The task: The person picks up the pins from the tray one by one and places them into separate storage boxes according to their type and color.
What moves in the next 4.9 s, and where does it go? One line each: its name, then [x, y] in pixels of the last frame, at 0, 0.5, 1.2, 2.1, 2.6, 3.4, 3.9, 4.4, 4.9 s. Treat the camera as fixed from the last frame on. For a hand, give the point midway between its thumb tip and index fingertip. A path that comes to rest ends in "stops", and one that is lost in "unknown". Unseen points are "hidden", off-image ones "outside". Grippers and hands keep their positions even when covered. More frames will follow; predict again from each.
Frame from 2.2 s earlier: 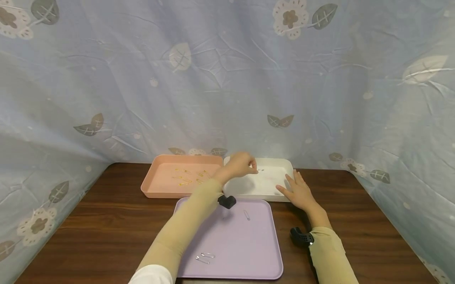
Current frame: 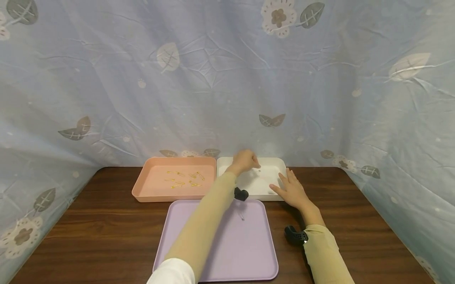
left hand: [257, 166] [256, 166] [242, 175] [223, 197] [218, 207] [212, 222] stops

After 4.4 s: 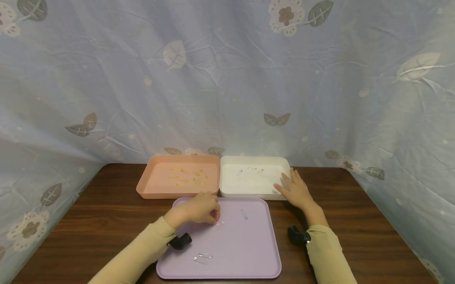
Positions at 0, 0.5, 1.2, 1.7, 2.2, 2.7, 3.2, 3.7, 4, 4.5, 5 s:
silver safety pin: [220, 222] [221, 222] [226, 211] [228, 192] [237, 176] [240, 164] [238, 158] [234, 160] [234, 161] hidden hidden
left hand: [215, 222] [215, 221] [220, 205] [223, 192] [231, 177] [235, 163] [235, 158] [232, 159] [232, 160] [232, 160] [232, 165]

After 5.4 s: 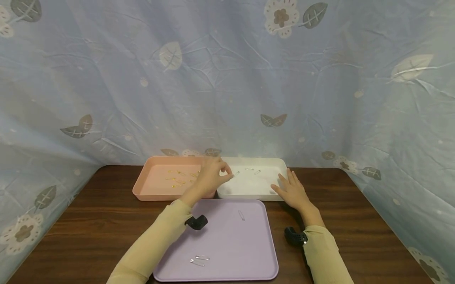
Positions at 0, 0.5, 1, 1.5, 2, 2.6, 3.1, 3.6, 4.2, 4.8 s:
silver safety pin: [241, 215] [241, 215] [241, 215] [241, 215] [241, 215] [241, 218] [240, 221] [240, 223] [240, 210] [235, 192]
left hand: [231, 176] [235, 188] [240, 206] [241, 217] [240, 216] [236, 218] [234, 221] [234, 220] [233, 207] [229, 193]

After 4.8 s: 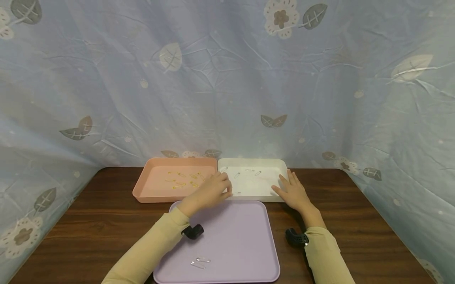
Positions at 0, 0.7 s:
silver safety pin: [236, 193] [229, 177]
left hand: [230, 194] [222, 179]

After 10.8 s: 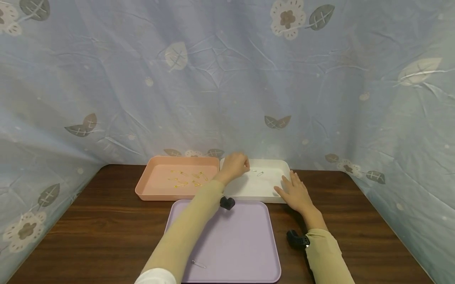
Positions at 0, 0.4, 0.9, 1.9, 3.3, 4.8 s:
silver safety pin: [199, 264] [199, 264] [199, 264] [199, 264] [199, 264] [200, 254]
left hand: [247, 168] [244, 168] [236, 178] [216, 200] [197, 254] [191, 252]

